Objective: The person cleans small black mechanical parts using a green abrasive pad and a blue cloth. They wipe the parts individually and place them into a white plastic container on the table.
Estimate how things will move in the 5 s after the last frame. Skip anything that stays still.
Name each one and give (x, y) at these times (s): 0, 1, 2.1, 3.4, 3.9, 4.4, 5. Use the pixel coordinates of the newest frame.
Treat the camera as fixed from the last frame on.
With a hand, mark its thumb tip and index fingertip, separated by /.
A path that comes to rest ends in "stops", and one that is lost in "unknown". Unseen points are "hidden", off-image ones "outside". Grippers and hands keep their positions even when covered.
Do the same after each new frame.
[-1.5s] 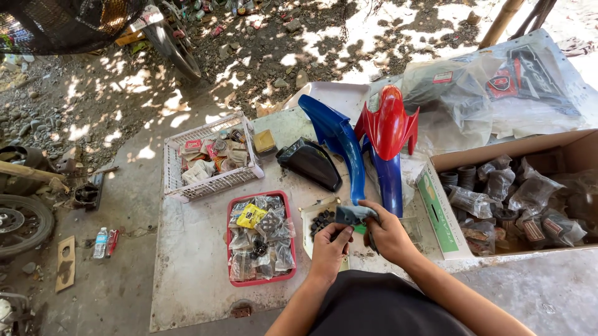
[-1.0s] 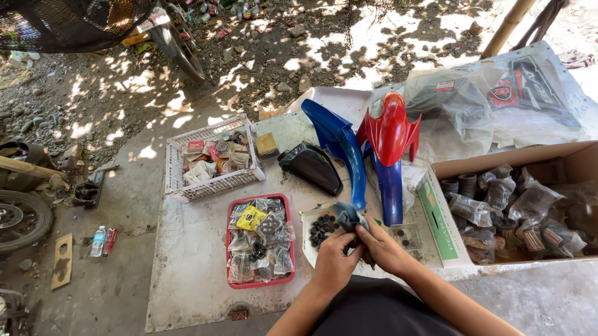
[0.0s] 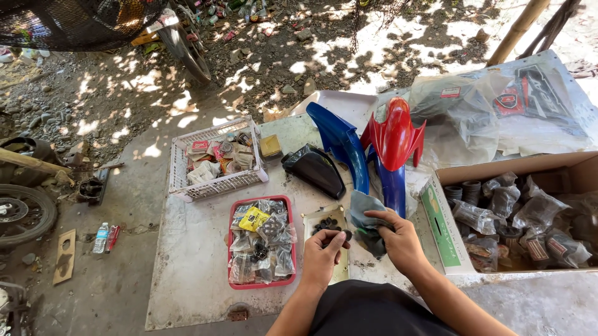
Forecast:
blue-grey cloth: (367, 220) (349, 232) (349, 237) (351, 232) stops
small black round part: (345, 236) (336, 239) (333, 236) (336, 231) (336, 227) stops
left hand: (343, 236)/(345, 237) (341, 239)/(337, 238) (335, 235)/(337, 234) (333, 226)/(337, 225) (339, 231)/(336, 222) stops
right hand: (379, 229)/(364, 217) (353, 245)/(348, 231) (355, 247)/(344, 231) (358, 241)/(345, 228) (361, 241)/(347, 230) (361, 241)/(345, 226) (354, 242)/(343, 222)

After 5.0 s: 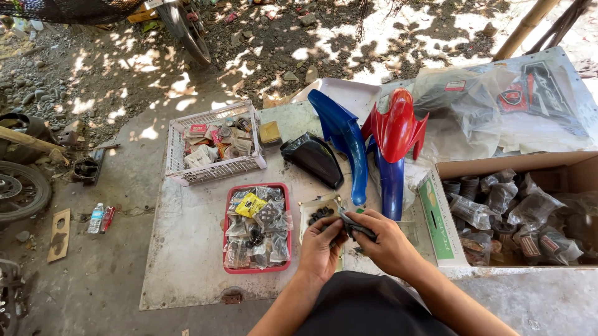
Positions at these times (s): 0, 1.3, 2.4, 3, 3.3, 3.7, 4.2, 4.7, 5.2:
blue-grey cloth: (356, 225) (416, 277) (393, 228) (380, 224) (382, 233) (392, 226) (397, 222) (404, 226) (392, 231)
small black round part: (340, 221) (402, 243) hidden hidden hidden hidden hidden hidden hidden
small black round part: hidden hidden (377, 232) (366, 226) (367, 226) (377, 226) (384, 226) (389, 227) (384, 224)
handful of small black parts: hidden (391, 255) (374, 244) (365, 246) (365, 242) (370, 245) (377, 250) hidden hidden
left hand: (337, 225)/(337, 219) (399, 236)/(400, 244) (378, 224)/(383, 233) (365, 220)/(366, 224) (361, 216)/(364, 221) (371, 218)/(375, 223) (382, 225)/(383, 225) (384, 232)/(388, 225) (374, 225)/(380, 224)
right hand: (356, 236)/(346, 216) (407, 246)/(404, 248) (395, 226)/(392, 215) (376, 218)/(373, 211) (377, 224)/(374, 216) (390, 220)/(387, 211) (393, 221)/(390, 209) (399, 222)/(392, 209) (389, 231)/(384, 218)

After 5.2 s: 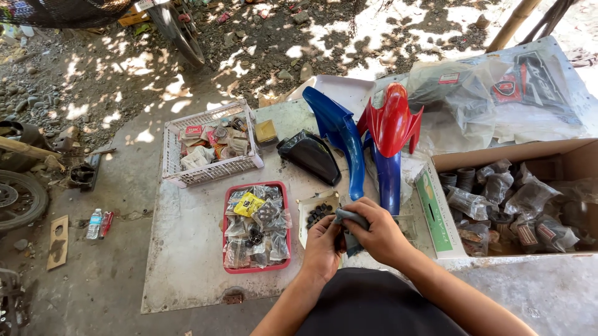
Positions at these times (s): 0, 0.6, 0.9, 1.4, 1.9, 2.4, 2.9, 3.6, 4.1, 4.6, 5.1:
small black round part: (347, 218) (340, 215) (335, 212) hidden hidden hidden (336, 212) (327, 208) (336, 215) (338, 213) (332, 215)
left hand: (338, 219)/(344, 218) (334, 216)/(343, 212) (330, 213)/(340, 208) (331, 216)/(346, 219) (328, 213)/(340, 213) (331, 213)/(335, 218) (331, 213)/(333, 216) (324, 210)/(321, 201) (338, 219)/(335, 207) (335, 218)/(334, 208) (323, 213)/(339, 214)
right hand: (347, 223)/(343, 212) (348, 212)/(344, 201) (349, 216)/(345, 205) (345, 210)/(340, 200) (336, 216)/(333, 206) (339, 210)/(336, 203) (345, 211)/(342, 202) (339, 215)/(336, 205) (346, 212)/(340, 202) (348, 213)/(341, 202) (344, 215)/(339, 209)

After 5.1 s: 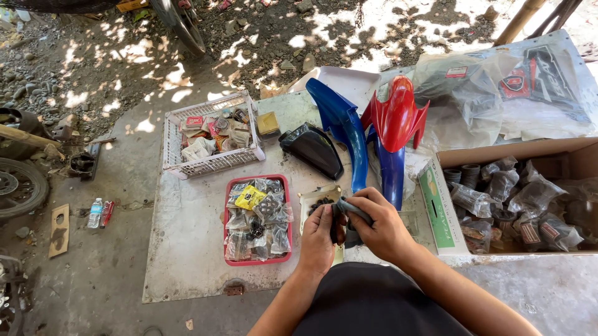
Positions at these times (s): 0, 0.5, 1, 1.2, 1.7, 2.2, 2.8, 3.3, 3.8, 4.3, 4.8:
blue-grey cloth: (352, 215) (387, 217) (421, 240) (423, 241) (419, 236) (414, 233) (352, 219) (333, 213) (326, 223) (378, 241) (426, 250)
small black round part: (335, 209) (351, 200) (416, 209) (422, 215) (416, 219) hidden hidden hidden hidden hidden hidden
small black round part: hidden hidden hidden hidden hidden (396, 215) (337, 212) (318, 213) (338, 214) (359, 215) (422, 225)
handful of small black parts: (334, 222) (343, 225) (403, 226) (407, 232) (404, 232) (391, 226) (329, 234) (312, 232) (330, 234) (349, 236) (406, 242)
left hand: (326, 207)/(342, 209) (343, 200)/(350, 203) (411, 203)/(412, 212) (418, 212)/(418, 219) (413, 211)/(414, 217) (400, 206)/(404, 211) (330, 210)/(332, 210) (314, 212)/(314, 215) (316, 210)/(317, 213) (353, 210)/(355, 214) (416, 222)/(415, 227)
right hand: (348, 210)/(343, 203) (378, 204)/(380, 183) (421, 215)/(419, 215) (424, 217)/(422, 219) (424, 215)/(421, 216) (409, 211)/(406, 209) (341, 216)/(344, 210) (333, 220)/(334, 200) (329, 223)/(322, 208) (373, 219)/(368, 218) (426, 225)/(424, 226)

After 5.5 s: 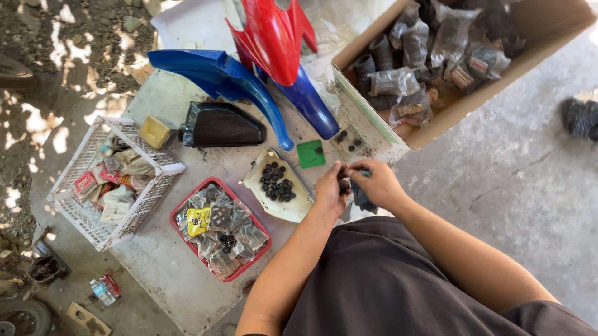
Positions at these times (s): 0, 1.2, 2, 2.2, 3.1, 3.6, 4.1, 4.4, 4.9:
blue-grey cloth: (363, 194) (291, 229) (293, 227) (293, 239) (295, 229) (295, 229) (288, 230) (289, 228) (318, 201)
small black round part: (343, 174) (278, 225) (284, 214) (277, 217) (281, 219) (282, 218) (286, 215) (288, 213) (293, 210)
left hand: (336, 160)/(344, 166) (271, 231)/(273, 225) (281, 221)/(281, 212) (273, 220)/(273, 212) (278, 224)/(278, 212) (276, 220)/(276, 208) (277, 219)/(276, 208) (276, 218)/(278, 208) (283, 214)/(293, 205)
right hand: (346, 176)/(346, 171) (283, 240)/(276, 226) (291, 226)/(278, 223) (286, 241)/(276, 234) (290, 228)/(275, 225) (290, 233)/(278, 228) (279, 227)/(270, 222) (279, 225)/(271, 221) (308, 190)/(290, 189)

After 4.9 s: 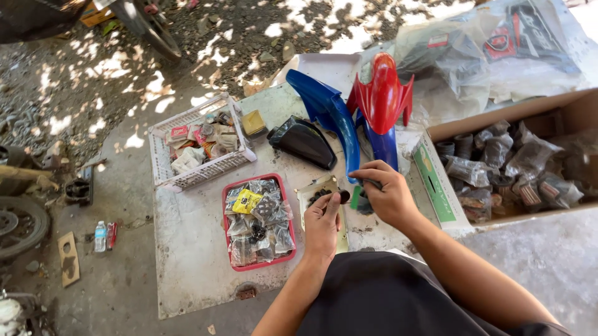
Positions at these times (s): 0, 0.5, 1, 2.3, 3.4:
blue-grey cloth: (367, 196) (419, 224) (428, 225) (364, 204) (370, 204)
small black round part: (343, 196) (409, 197) (426, 200) hidden hidden
left hand: (335, 194)/(344, 194) (407, 196)/(407, 196) (422, 198)/(421, 200) (352, 197)/(353, 188) (349, 199)/(351, 187)
right hand: (364, 185)/(351, 176) (410, 196)/(408, 199) (431, 201)/(427, 203) (360, 206)/(354, 193) (366, 202)/(359, 195)

